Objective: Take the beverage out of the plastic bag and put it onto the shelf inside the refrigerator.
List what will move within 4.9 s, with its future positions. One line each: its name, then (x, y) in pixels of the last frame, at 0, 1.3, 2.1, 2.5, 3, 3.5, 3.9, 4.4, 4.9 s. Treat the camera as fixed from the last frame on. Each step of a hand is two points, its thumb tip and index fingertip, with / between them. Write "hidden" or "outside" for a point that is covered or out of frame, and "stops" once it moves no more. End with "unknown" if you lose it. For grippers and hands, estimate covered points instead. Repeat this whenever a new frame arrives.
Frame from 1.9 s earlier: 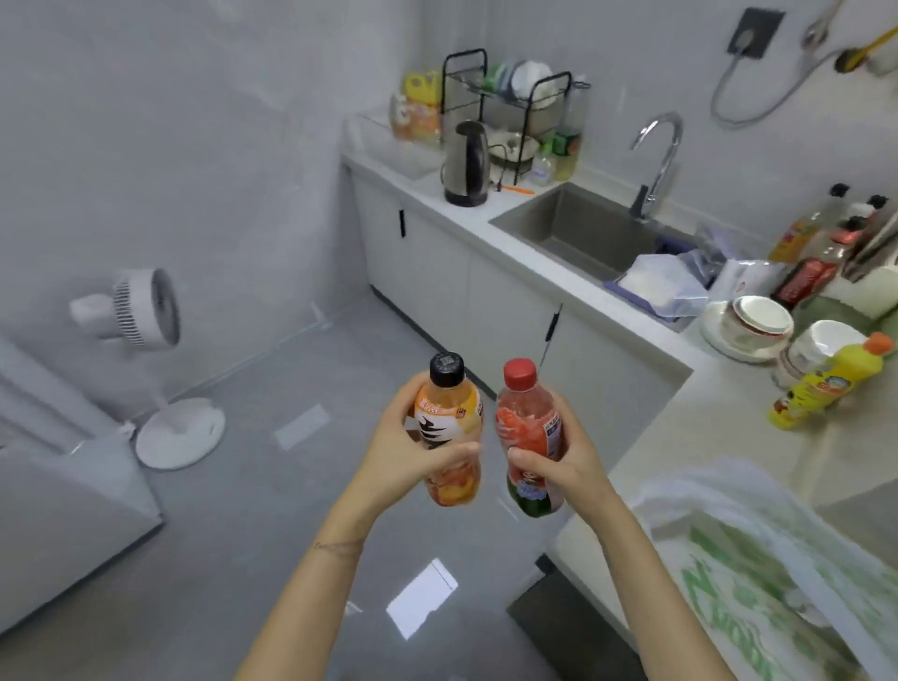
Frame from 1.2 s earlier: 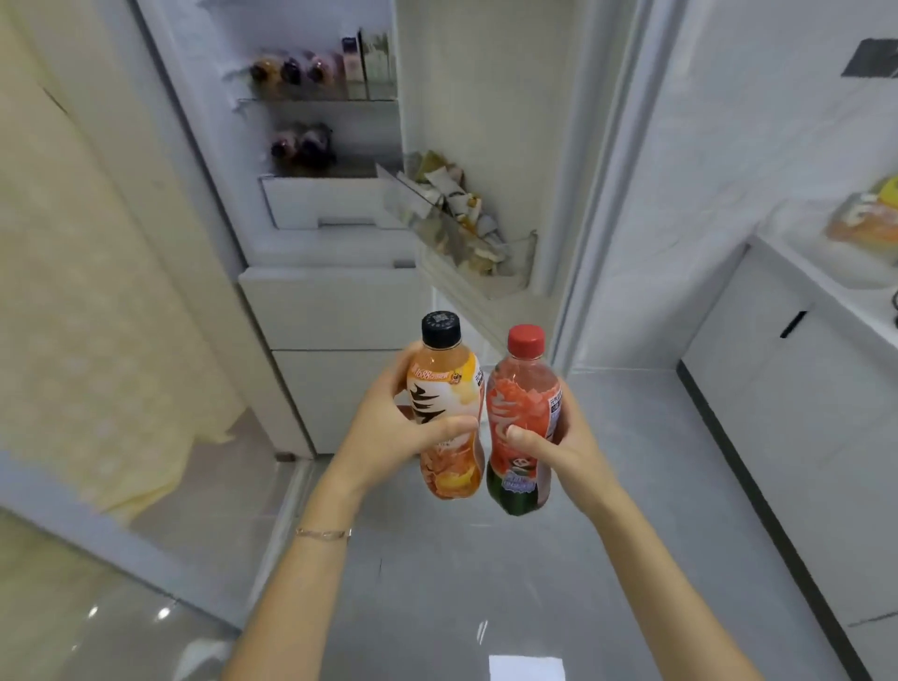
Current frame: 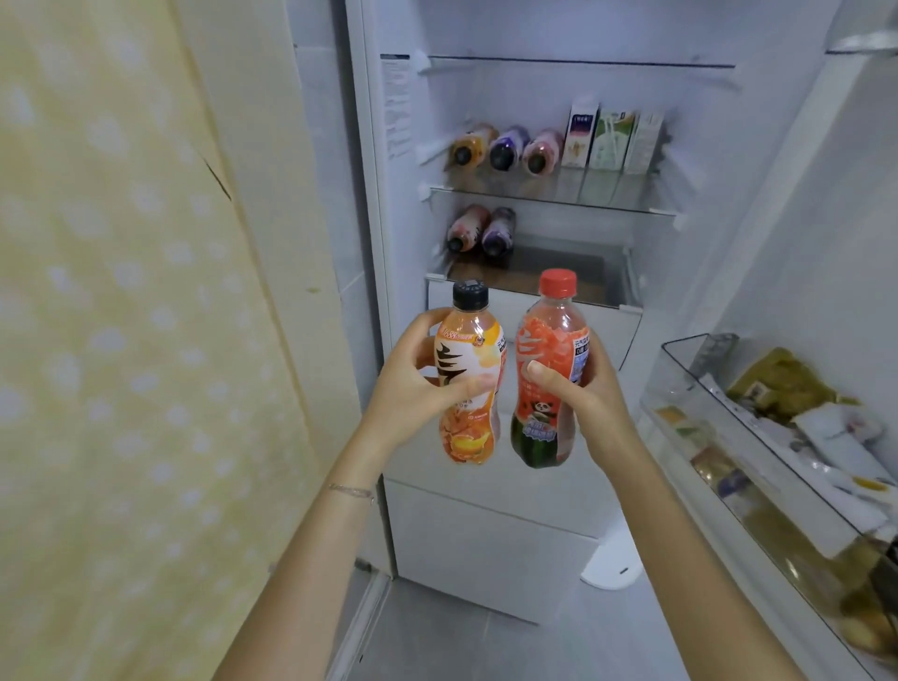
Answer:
orange drink bottle with black cap: (469, 376) (495, 207) (505, 222) (511, 229) (516, 231) (516, 222) (520, 218) (518, 203) (518, 203)
red drink bottle with red cap: (549, 371) (561, 257) (561, 259) (569, 258) (579, 259) (576, 257) (576, 253) (573, 244) (564, 240)
left hand: (493, 377)/(464, 314) (520, 256)/(512, 204) (534, 265)/(536, 230) (530, 283)/(535, 237) (535, 291)/(536, 247) (530, 266)/(520, 229) (532, 256)/(519, 224) (530, 255)/(521, 224) (565, 222)/(569, 211)
right hand: (524, 368)/(553, 321) (531, 255)/(568, 216) (532, 257)/(565, 224) (538, 254)/(573, 227) (543, 254)/(587, 234) (546, 254)/(583, 227) (545, 256)/(582, 221) (546, 252)/(578, 216) (538, 243)/(573, 219)

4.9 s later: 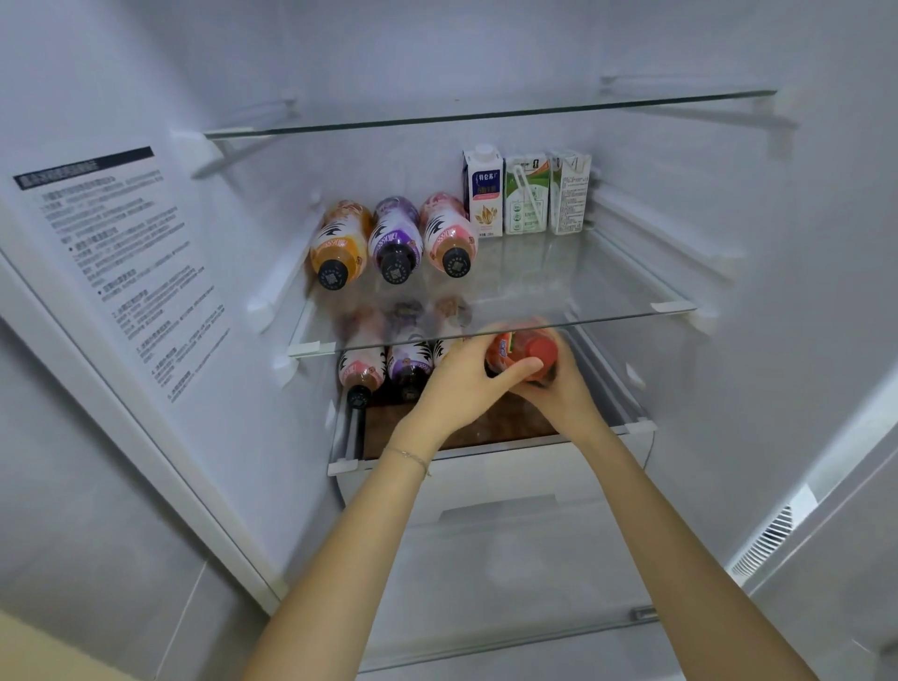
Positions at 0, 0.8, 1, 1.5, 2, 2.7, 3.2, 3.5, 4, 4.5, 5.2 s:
red drink bottle with red cap: (521, 354) (500, 349) (497, 345) (497, 349) (496, 345) (496, 345) hidden hidden hidden hidden hidden
left hand: (542, 358)/(529, 325) (515, 389)/(502, 331) (513, 377)/(498, 325) (506, 380)/(494, 328) (602, 462)/(604, 388) unknown
right hand: (495, 379)/(525, 323) (505, 408)/(496, 339) (507, 401)/(505, 331) (496, 403)/(509, 340) (622, 485)/(670, 396) unknown

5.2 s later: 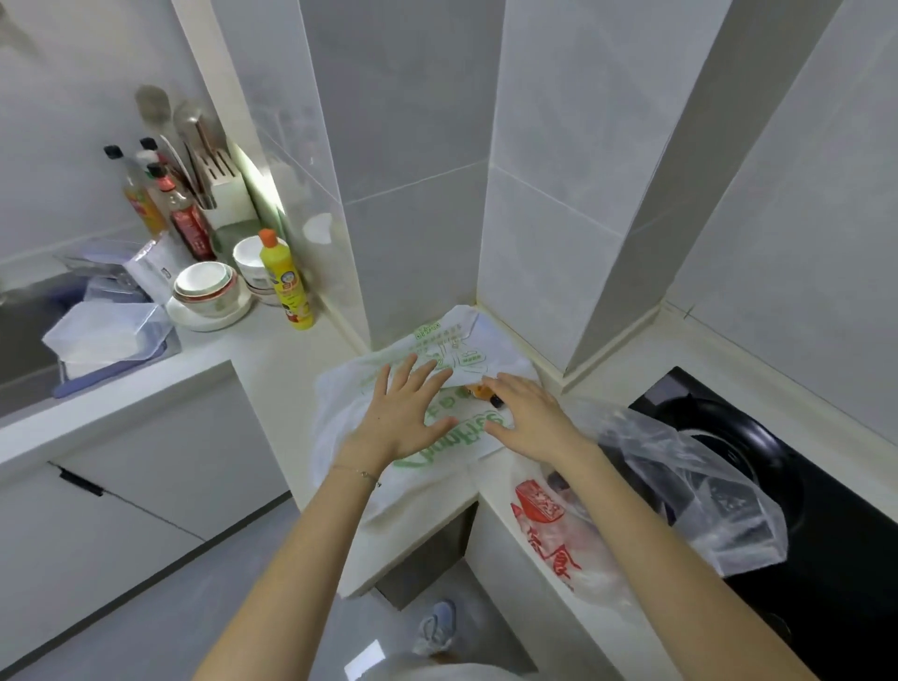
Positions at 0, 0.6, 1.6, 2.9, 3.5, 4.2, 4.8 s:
orange drink bottle with black cap: (478, 392) (478, 392) (482, 384) (449, 351) (462, 347) (451, 351) (451, 350)
white and blue drink bottle: hidden hidden (506, 361) (518, 375) (519, 378) (508, 371) (491, 331)
white plastic bag with green print: (421, 407) (414, 408) (434, 418) (429, 417) (439, 422) (435, 420) (432, 414)
left hand: (458, 414)/(448, 364) (463, 400)/(473, 369) (461, 406)/(480, 363) (461, 368)/(444, 344) (472, 363)/(454, 343) (464, 369)/(444, 348) (463, 369)/(443, 348)
right hand: (484, 420)/(483, 373) (481, 393)/(481, 364) (501, 372)/(506, 330) (521, 383)/(516, 365) (520, 389)/(528, 377) (513, 385)/(523, 377) (488, 336)/(501, 328)

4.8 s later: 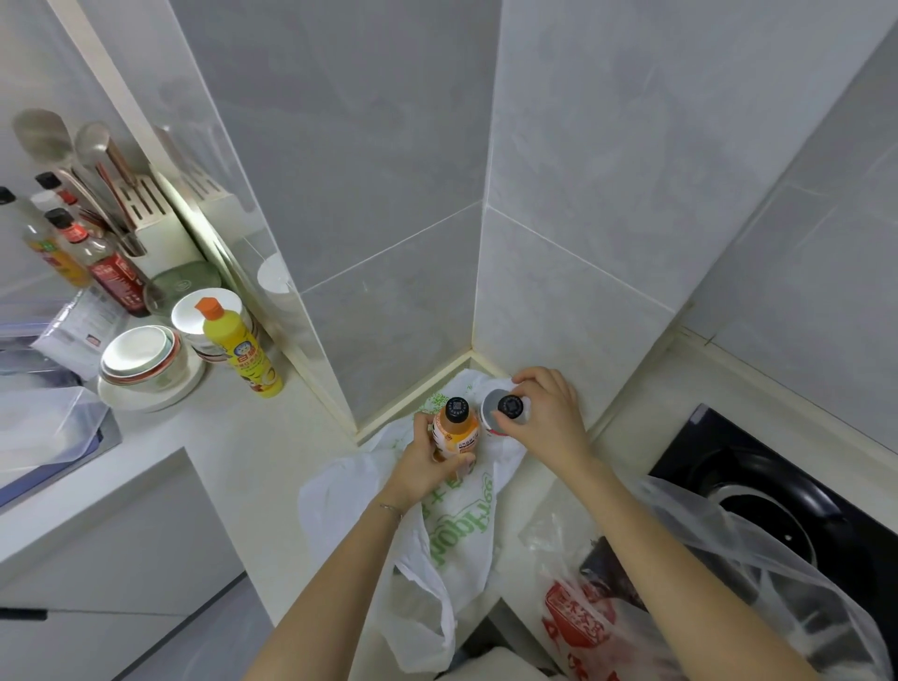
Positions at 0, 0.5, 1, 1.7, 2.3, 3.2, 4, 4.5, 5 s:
orange drink bottle with black cap: (453, 431) (455, 432) (457, 429) (454, 402) outside hidden hidden hidden hidden
white and blue drink bottle: (502, 411) (496, 400) (495, 391) (530, 384) (470, 648) hidden hidden hidden hidden
left hand: (471, 458)/(444, 429) (471, 457)/(444, 431) (479, 454)/(456, 414) (480, 419)/(445, 367) outside unknown
right hand: (499, 418)/(513, 406) (487, 416)/(501, 375) (473, 416)/(497, 370) (516, 395)/(544, 331) outside/(428, 547) unknown

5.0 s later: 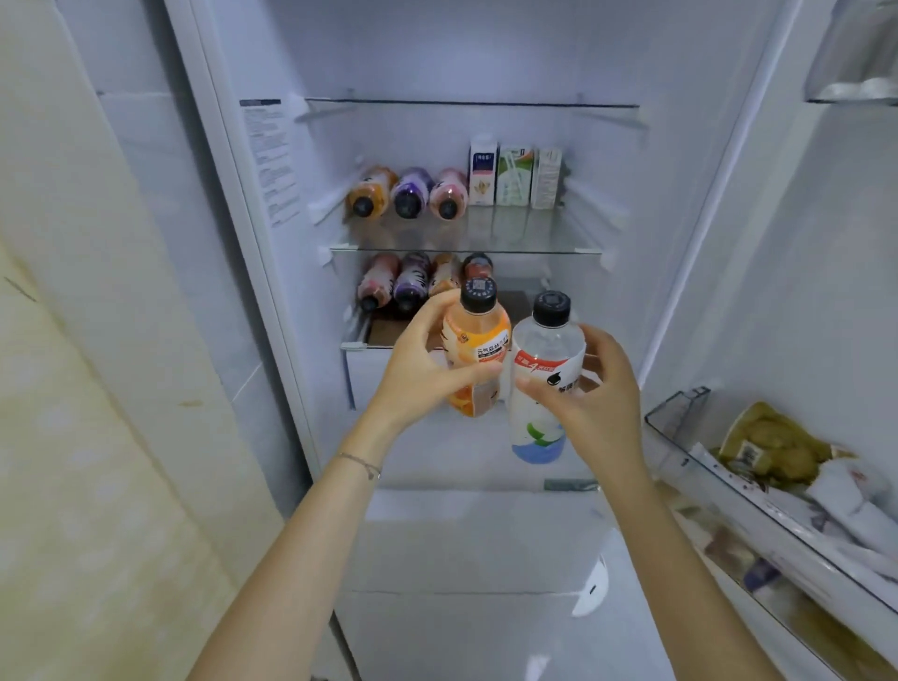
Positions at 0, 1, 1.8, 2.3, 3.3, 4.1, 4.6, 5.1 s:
orange drink bottle with black cap: (476, 350) (506, 294) (515, 301) (518, 317) (512, 286) stops
white and blue drink bottle: (543, 381) (543, 347) (542, 350) (550, 361) (552, 310) (556, 293) (545, 304) (548, 312)
left hand: (496, 366)/(470, 300) (507, 310)/(506, 258) (515, 303)/(519, 268) (524, 341)/(534, 303) (520, 309)/(521, 271) (510, 316)/(513, 271) (549, 304)/(555, 281) (557, 333)/(554, 309)
right hand: (521, 377)/(562, 327) (524, 331)/(565, 310) (531, 335)/(563, 313) (537, 346)/(570, 330) (528, 298)/(572, 274) (528, 304)/(567, 267) (525, 327)/(558, 289) (525, 341)/(563, 304)

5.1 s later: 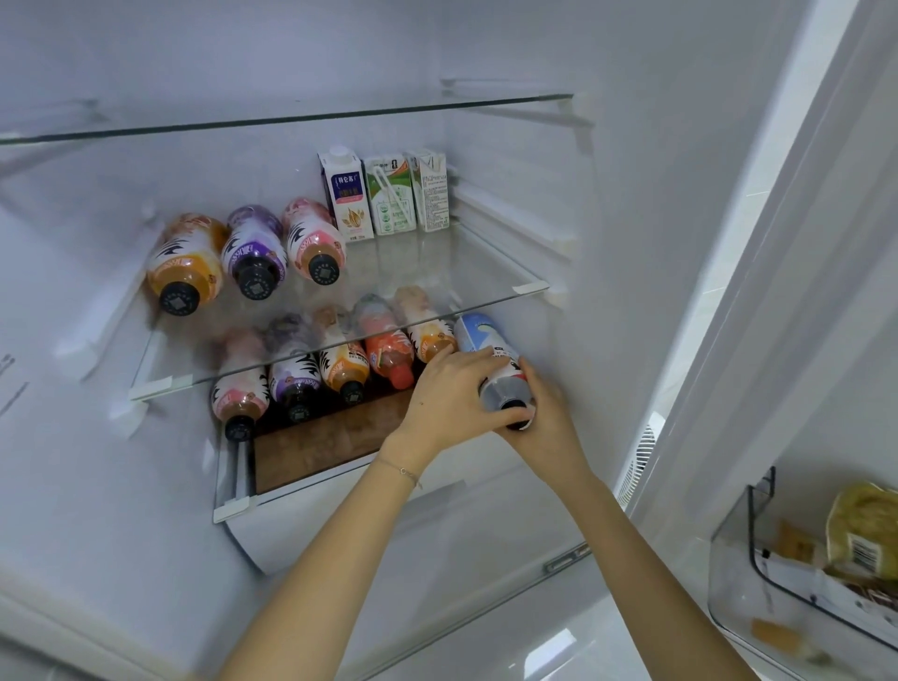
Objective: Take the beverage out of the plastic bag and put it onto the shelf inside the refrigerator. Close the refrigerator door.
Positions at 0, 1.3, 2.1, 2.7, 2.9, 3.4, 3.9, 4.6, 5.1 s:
white and blue drink bottle: (494, 368) (478, 338) stops
left hand: (531, 410)/(505, 367) (508, 373)/(480, 323) (445, 382)/(421, 340) (411, 456)/(374, 390) (418, 478)/(379, 403) (506, 560)/(424, 458) outside unknown
right hand: (482, 418)/(512, 355) (502, 394)/(509, 349) (511, 381)/(511, 361) (449, 447)/(473, 382) (448, 464)/(475, 386) (555, 590)/(576, 448) outside unknown

